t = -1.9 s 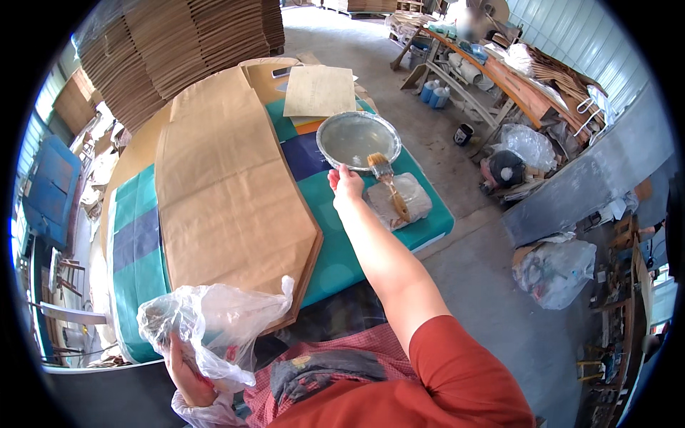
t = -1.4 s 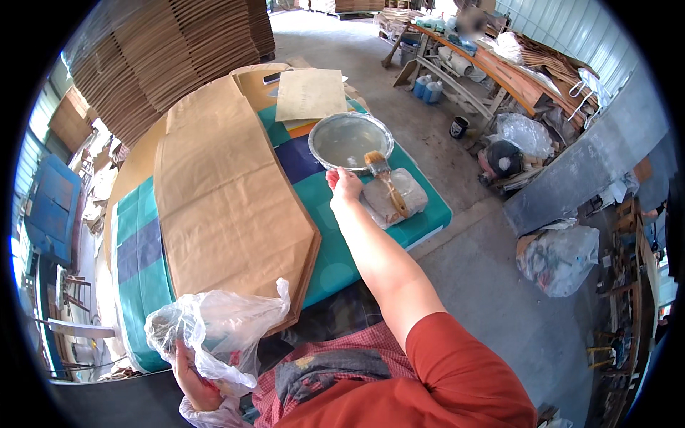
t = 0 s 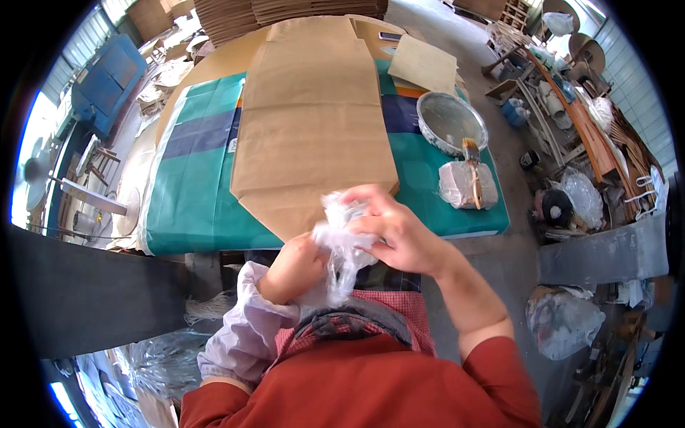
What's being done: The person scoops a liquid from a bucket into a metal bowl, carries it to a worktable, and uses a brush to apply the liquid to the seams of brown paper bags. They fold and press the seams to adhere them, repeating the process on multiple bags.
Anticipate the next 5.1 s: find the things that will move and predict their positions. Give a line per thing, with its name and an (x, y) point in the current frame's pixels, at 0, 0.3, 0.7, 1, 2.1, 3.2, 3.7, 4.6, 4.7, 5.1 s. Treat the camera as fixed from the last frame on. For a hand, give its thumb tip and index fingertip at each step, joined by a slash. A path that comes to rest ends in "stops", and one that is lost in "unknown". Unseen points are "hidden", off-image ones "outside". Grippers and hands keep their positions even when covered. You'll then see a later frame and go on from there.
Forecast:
translucent plastic bag: (345, 244) (356, 250) (336, 207) (406, 195) (430, 101) (427, 87) stops
brown paper bag: (312, 123) (312, 123) (312, 123) (312, 123) (312, 123) (315, 114) (307, 119) (322, 91) (315, 102) (310, 121)
left hand: (323, 258)/(333, 234) (329, 267)/(336, 256) (338, 245)/(342, 228) (387, 268)/(403, 234) (331, 185)/(321, 155) (240, 180)/(241, 186) (252, 181)/(253, 190) (241, 147)/(244, 142) (246, 166)/(248, 165) (243, 173)/(234, 168)
right hand: (357, 245)/(351, 223) (352, 212)/(347, 211) (342, 244)/(329, 236) (404, 213)/(400, 204) (450, 98)/(445, 98) (382, 182)/(401, 166) (291, 198)/(294, 171) (420, 121)/(418, 127) (396, 147)/(396, 154) (386, 160)/(398, 153)

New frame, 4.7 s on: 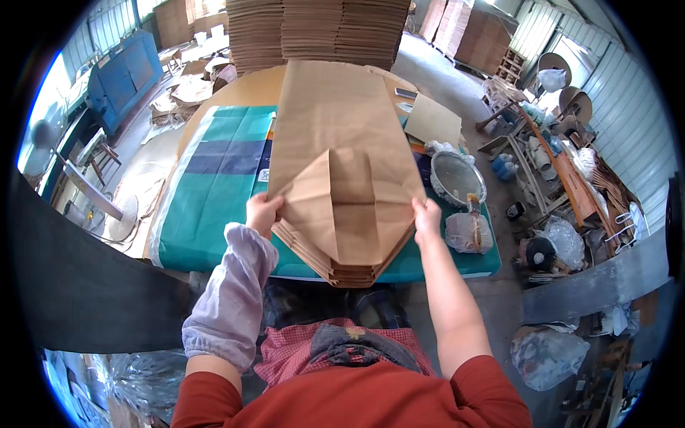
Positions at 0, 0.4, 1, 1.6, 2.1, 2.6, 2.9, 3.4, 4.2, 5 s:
brown paper bag: (342, 150) (332, 167) (341, 168) (338, 176) (338, 184) (337, 185) (336, 179) (340, 181) (341, 189) (338, 180)
left hand: (283, 198)/(283, 198) (271, 205)/(261, 199) (289, 204)/(275, 219) (299, 234)/(286, 209) (299, 240)/(301, 226) (318, 262)/(304, 222) (331, 217)/(321, 193) (313, 209)/(317, 205) (342, 267)/(346, 263) (308, 243)/(317, 228)
right hand: (414, 199)/(413, 205) (403, 209)/(411, 204) (400, 213)/(404, 213) (382, 234)/(393, 212) (386, 236)/(380, 226) (371, 256)/(374, 224) (381, 219)/(381, 209) (321, 226)/(324, 227) (374, 267)/(361, 253) (381, 229)/(383, 228)

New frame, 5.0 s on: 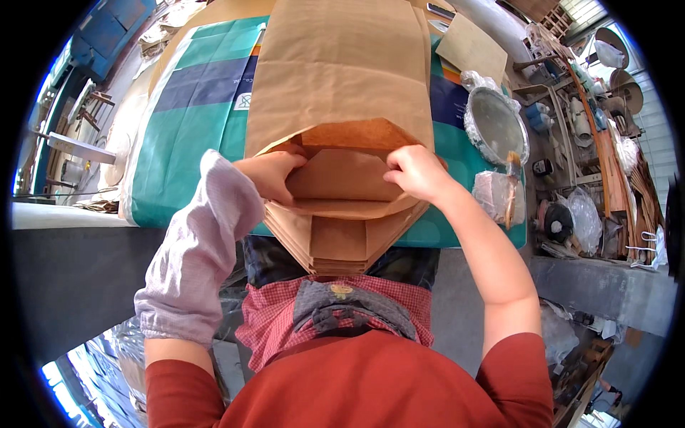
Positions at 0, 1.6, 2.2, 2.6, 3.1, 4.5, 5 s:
wooden-handled brush: (512, 188) (515, 169) (537, 145) (346, 151) (414, 186) (428, 151) (339, 178)
brown paper bag: (341, 102) (364, 89) (352, 93) (335, 101) (335, 108) (334, 111) (342, 112)
left hand: (291, 192)/(305, 169) (304, 229)/(313, 140) (323, 210)/(317, 121) (324, 215)/(316, 126) (320, 216)/(315, 141) (301, 185)/(293, 183) (302, 167)/(293, 159)
right hand: (390, 179)/(393, 176) (511, 175)/(511, 162) (557, 160)/(549, 159) (331, 148)/(334, 157) (407, 178)/(411, 183) (423, 152)/(419, 152) (335, 173)/(340, 179)

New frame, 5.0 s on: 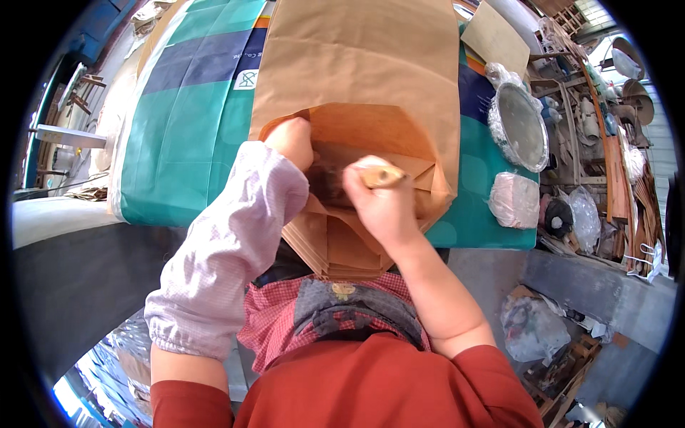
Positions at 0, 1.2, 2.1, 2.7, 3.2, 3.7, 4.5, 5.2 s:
wooden-handled brush: (359, 179) (410, 128) (387, 116) (397, 259) (333, 228) (364, 289) (454, 154) (342, 121)
brown paper bag: (358, 96) (361, 91) (354, 95) (359, 110) (352, 103) (354, 112) (358, 99) (355, 92)
left hand: (310, 157)/(300, 148) (336, 179)/(334, 177) (316, 173)/(316, 133) (321, 177)/(326, 137) (312, 158)/(322, 138) (314, 162)/(325, 139) (309, 173)/(321, 150) (309, 175)/(306, 157)
right hand: (354, 172)/(358, 179) (439, 145)/(418, 128) (410, 125)/(390, 118) (396, 270)/(394, 259) (345, 249)/(333, 234) (367, 294)/(362, 286) (444, 158)/(445, 153) (339, 115)/(340, 117)

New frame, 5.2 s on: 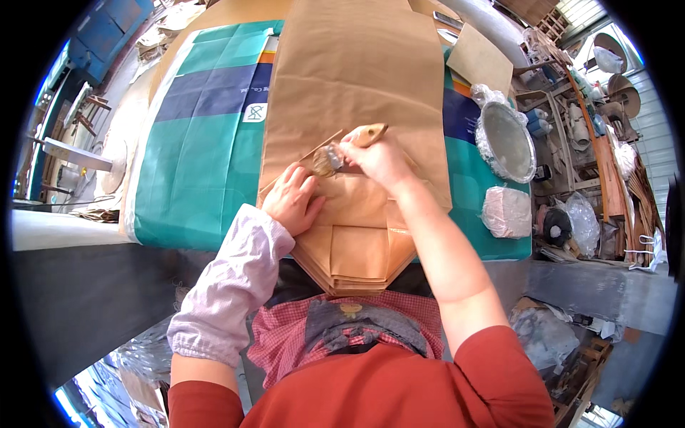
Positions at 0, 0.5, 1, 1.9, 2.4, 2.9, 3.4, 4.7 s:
wooden-handled brush: (346, 150) (493, 192) (507, 206) stops
brown paper bag: (356, 123) (367, 119) (364, 116) (363, 147) (365, 152) (364, 150) (362, 131) (356, 123)
left hand: (317, 199)/(314, 183) (311, 197)/(308, 180) (304, 162)/(302, 141) (294, 236)/(317, 221) (290, 252)/(312, 240) (279, 259)/(303, 237) (295, 223)/(297, 214) (330, 228)/(330, 182)
right hand: (343, 144)/(344, 146) (486, 206)/(487, 190) (423, 189)/(425, 180) (429, 240)/(410, 221) (383, 280)/(392, 249) (396, 264)/(399, 251) (404, 229)/(410, 228) (341, 231)/(356, 187)

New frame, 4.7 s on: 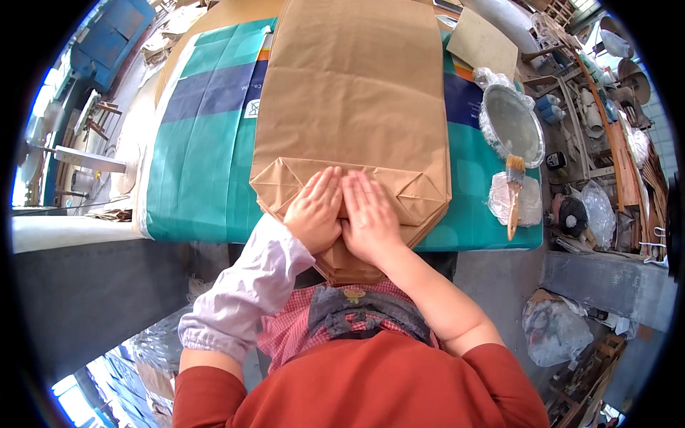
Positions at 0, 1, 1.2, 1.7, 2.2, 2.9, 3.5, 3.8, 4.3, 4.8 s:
brown paper bag: (353, 112) (345, 84) (337, 74) (195, 128) stops
brown paper bag: hidden hidden (354, 110) (354, 110) (362, 111) (368, 120) (386, 126) (387, 125) (358, 128) (363, 135)
left hand: (333, 217)/(331, 171) (360, 201)/(371, 174) (312, 182)/(311, 168) (194, 217)/(198, 191) (317, 170)/(305, 156) (334, 225)/(317, 174) (337, 163)/(323, 140) (310, 158)/(320, 154) (332, 145)/(333, 120) (351, 224)/(358, 215)
right hand: (344, 219)/(357, 176) (403, 199)/(430, 164) (411, 196)/(422, 167) (408, 205)/(416, 177) (410, 181)/(418, 165) (373, 226)/(389, 177) (413, 172)/(416, 155) (329, 174)/(336, 175) (381, 183)/(383, 172) (384, 212)/(383, 205)

